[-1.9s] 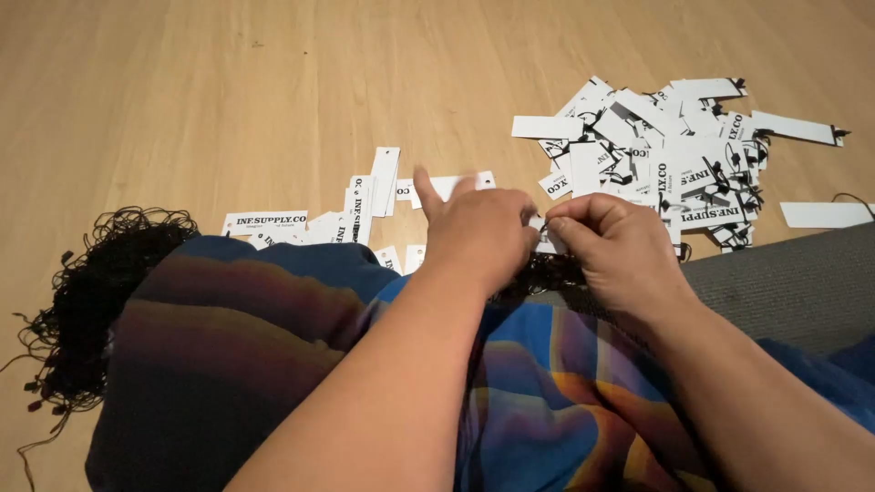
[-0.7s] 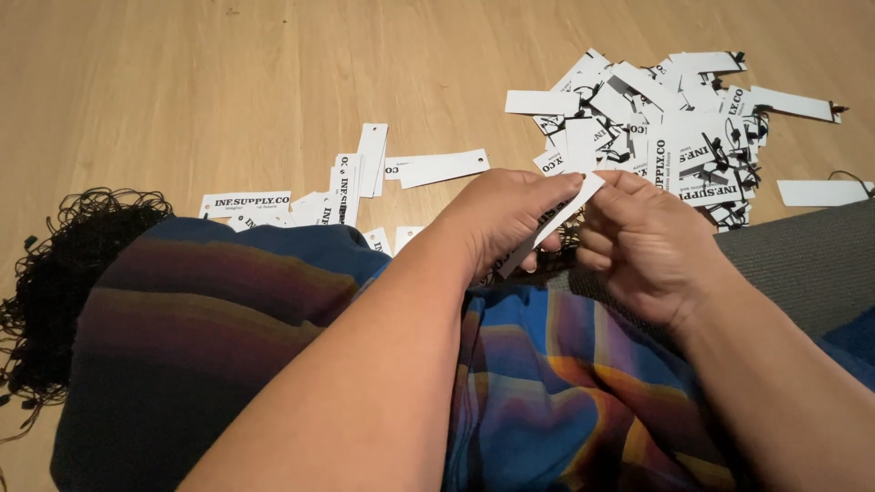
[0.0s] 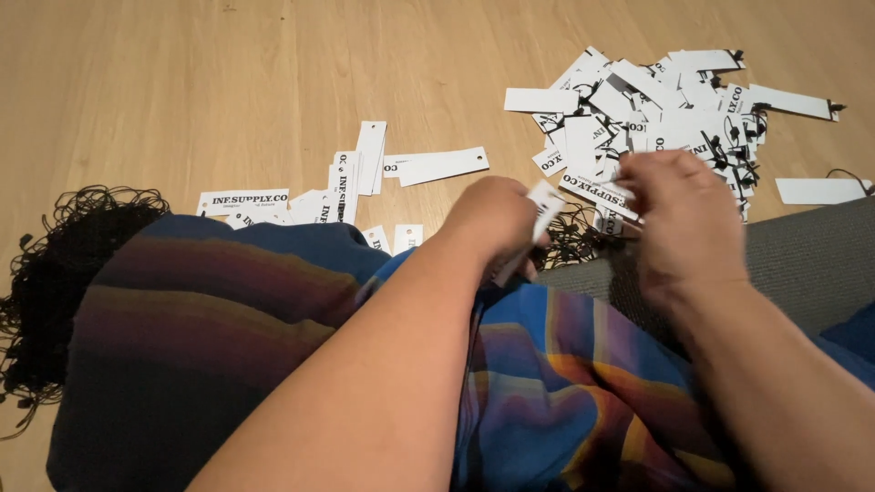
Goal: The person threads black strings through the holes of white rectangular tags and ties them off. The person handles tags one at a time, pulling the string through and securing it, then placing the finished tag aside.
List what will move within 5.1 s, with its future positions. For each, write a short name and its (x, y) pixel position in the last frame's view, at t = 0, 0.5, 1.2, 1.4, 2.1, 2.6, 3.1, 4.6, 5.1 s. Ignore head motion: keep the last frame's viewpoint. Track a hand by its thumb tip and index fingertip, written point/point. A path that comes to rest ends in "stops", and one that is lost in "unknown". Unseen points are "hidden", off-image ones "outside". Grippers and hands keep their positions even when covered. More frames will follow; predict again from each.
white rectangular tag: (530, 230) (534, 214) (556, 201) (545, 235) (547, 245) (550, 211) (550, 220) (546, 219) (555, 237)
black string with clasp: (581, 191) (561, 181) (579, 170) (583, 171) (577, 173) stops
left hand: (519, 218)/(541, 224) (528, 201)/(559, 185) (579, 174)/(582, 195) (580, 172)/(578, 207) (597, 170)/(607, 196) (558, 176)/(562, 200) (575, 186)/(572, 198) (560, 172)/(567, 182) (572, 165)/(586, 193)
right hand: (625, 162)/(630, 171) (564, 205)/(562, 199) (584, 178)/(587, 192) (581, 182)/(593, 191) (577, 172)/(576, 182) (587, 183)/(587, 200) (582, 180)/(575, 176) (588, 181)/(581, 179) (573, 191)/(567, 187)

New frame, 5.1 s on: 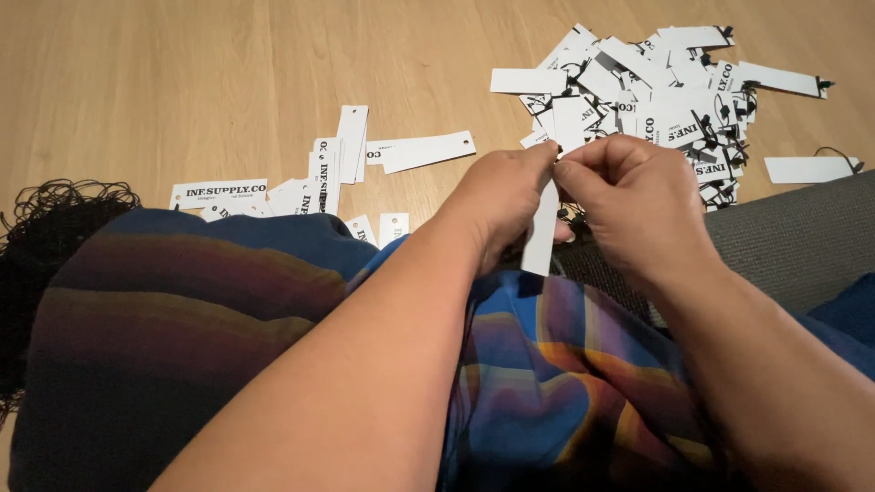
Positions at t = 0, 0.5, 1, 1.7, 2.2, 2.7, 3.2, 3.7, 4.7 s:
white rectangular tag: (541, 223) (529, 219) (514, 196) (700, 111) stops
white rectangular tag: (429, 152) (429, 152) (429, 152) (429, 152) (429, 152) (429, 152) (429, 152) (449, 148) (470, 115)
black string with clasp: (558, 152) (567, 170) (514, 131) hidden hidden hidden hidden hidden hidden
black string with clasp: hidden hidden hidden (542, 216) (566, 164) (545, 170) (515, 158) (528, 190) (611, 177)
left hand: (558, 148)/(573, 177) (562, 146)/(569, 185) (507, 137)/(516, 136) (517, 197)/(514, 199) (557, 173)/(555, 190) (536, 182)/(555, 190) (432, 147)/(426, 139) (407, 159)/(412, 162) (454, 96)/(457, 124)
right hand: (559, 175)/(553, 172) (581, 156)/(582, 169) (536, 202)/(537, 213) (557, 231)/(554, 229) (590, 140)/(585, 150) (542, 179)/(534, 169) (583, 182)/(589, 206) (579, 213)/(587, 242) (622, 175)/(620, 195)

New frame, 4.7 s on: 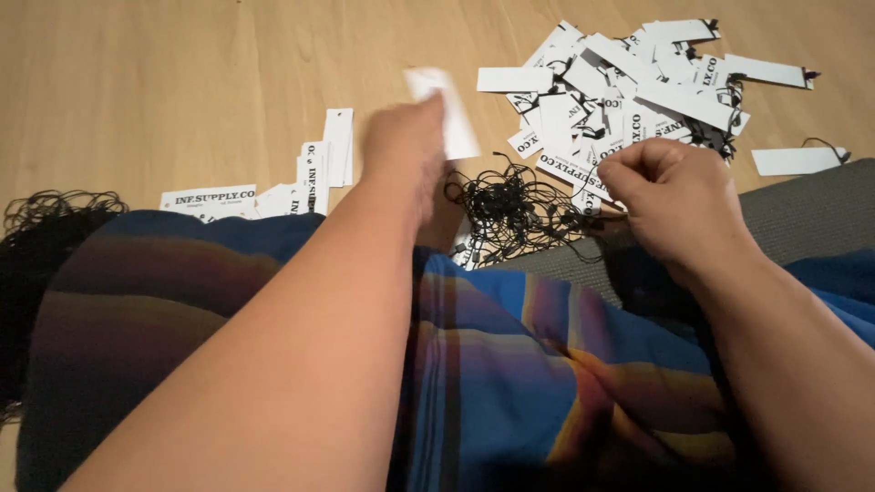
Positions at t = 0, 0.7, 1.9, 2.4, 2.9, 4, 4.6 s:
white rectangular tag: (442, 113) (518, 112) (538, 152) (539, 166) (544, 155) (558, 194) (541, 190)
black string with clasp: (596, 171) (591, 131) (592, 133) (595, 142) (588, 151) (579, 193) (567, 170)
left hand: (438, 94)/(443, 122) (539, 113)/(526, 114) (533, 174)/(555, 177) (541, 186)/(535, 203) (536, 178)/(549, 192) (548, 203)/(571, 205) (565, 175)/(520, 193)
right hand: (607, 168)/(606, 188) (600, 188)/(594, 131) (601, 129)/(604, 141) (605, 146)/(604, 150) (595, 162)/(592, 172) (580, 169)/(600, 178) (575, 169)/(582, 177)

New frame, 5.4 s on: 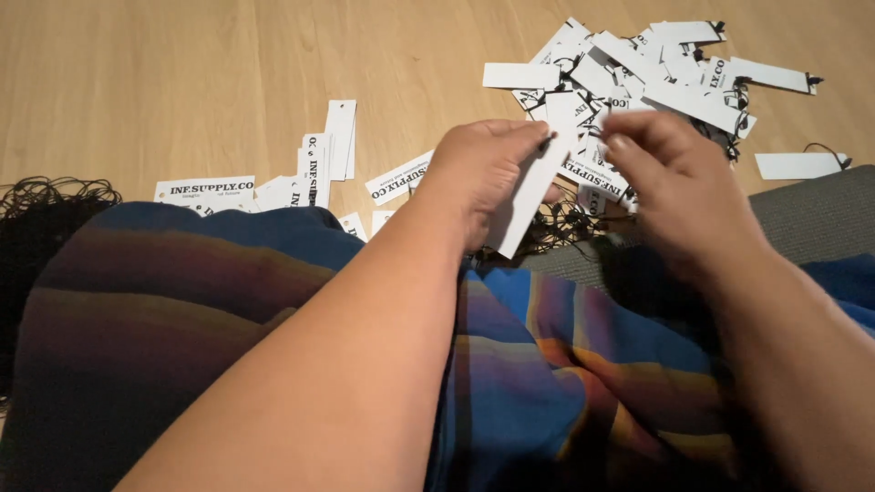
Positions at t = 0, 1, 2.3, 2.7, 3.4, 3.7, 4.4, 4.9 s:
white rectangular tag: (532, 191) (518, 201) (554, 194) (547, 170) (547, 202) (555, 158) (553, 160) (551, 194)
black string with clasp: (567, 135) (541, 149) (590, 156) (565, 146) (589, 148) (579, 145) (566, 147) (581, 146)
left hand: (555, 128)/(549, 134) (517, 164)/(532, 158) (586, 147)/(564, 149) (558, 158)/(546, 140) (579, 152)/(586, 139) (563, 140)/(549, 124) (554, 169)/(552, 126) (570, 149)/(575, 167)
right hand: (612, 142)/(597, 129) (561, 168)/(550, 162) (585, 169)/(579, 165) (575, 159)/(570, 171) (588, 163)/(588, 169) (581, 165)/(576, 166) (579, 163)/(570, 166) (595, 164)/(591, 178)

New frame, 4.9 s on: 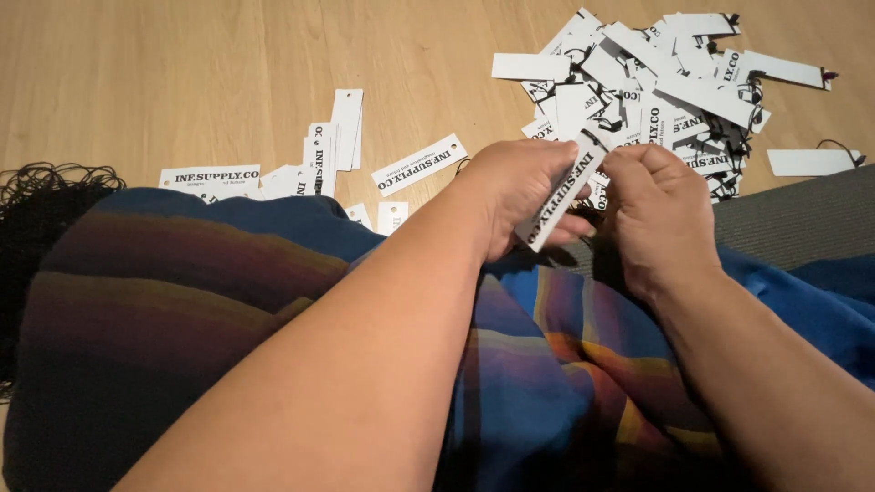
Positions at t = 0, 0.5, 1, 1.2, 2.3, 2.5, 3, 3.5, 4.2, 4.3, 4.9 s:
white rectangular tag: (563, 190) (570, 163) (577, 166) (573, 177) hidden hidden (567, 208) (535, 231) (557, 195) (560, 189) (585, 147)
black string with clasp: (596, 141) (584, 151) (585, 152) (587, 150) (582, 173) (581, 175) (579, 179) (577, 183) (569, 180) (573, 169) (600, 90)
left hand: (585, 145)/(588, 163) (576, 178)/(566, 143) (578, 178)/(566, 137) (562, 172)/(569, 141) (565, 180)/(587, 169) (552, 206)/(578, 194) (594, 223)/(566, 212) (567, 171)/(551, 168) (547, 174)/(541, 179) (549, 172)/(540, 180) (507, 117)/(490, 127)
right hand: (609, 160)/(606, 175) (603, 165)/(596, 166) (604, 171)/(595, 174) (604, 169)/(597, 170) (580, 182)/(581, 182) (575, 184)/(584, 180) (578, 178)/(598, 188) (586, 166)/(592, 185) (572, 188)/(587, 194) (564, 196)/(575, 202) (578, 166)/(570, 189)

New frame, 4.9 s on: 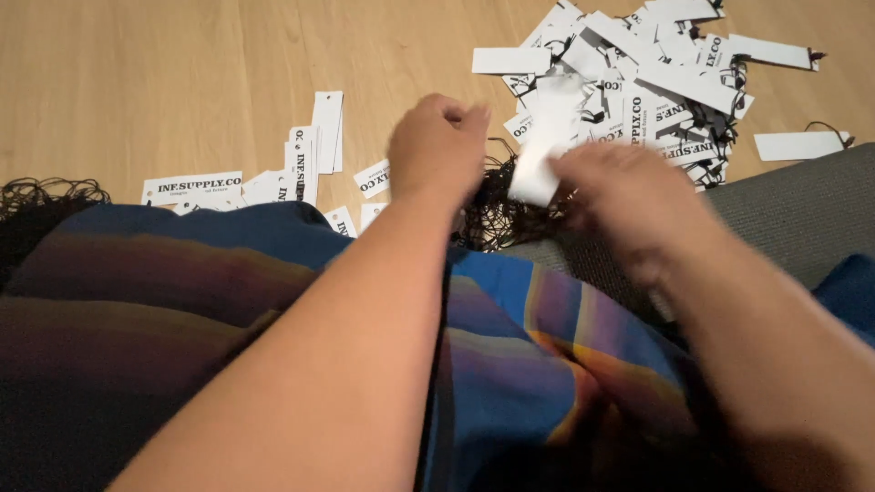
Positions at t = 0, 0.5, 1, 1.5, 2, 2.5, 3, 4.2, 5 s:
white rectangular tag: (547, 142) (744, 43) stops
white tag with black lettering: (376, 178) (418, 171) (427, 178) (458, 186) (452, 191) (448, 195) (444, 198) hidden hidden
black string with clasp: hidden hidden (530, 216) (563, 185) (557, 188) (514, 188) (476, 163) (522, 172) (505, 176)
left hand: (485, 113)/(470, 123) (435, 173)/(438, 174) (432, 176)/(433, 183) (551, 201)/(567, 194) (508, 228)/(520, 151) (473, 153)/(483, 167) (395, 170)/(399, 169) (491, 173)/(508, 173) (429, 180)/(423, 177)
right hand: (556, 160)/(550, 183) (538, 231)/(544, 240) (536, 222)/(539, 225) (580, 192)/(571, 197) (585, 194)/(582, 204) (531, 212)/(534, 214) (574, 194)/(578, 210) (535, 188)/(531, 180) (529, 194)/(525, 188)

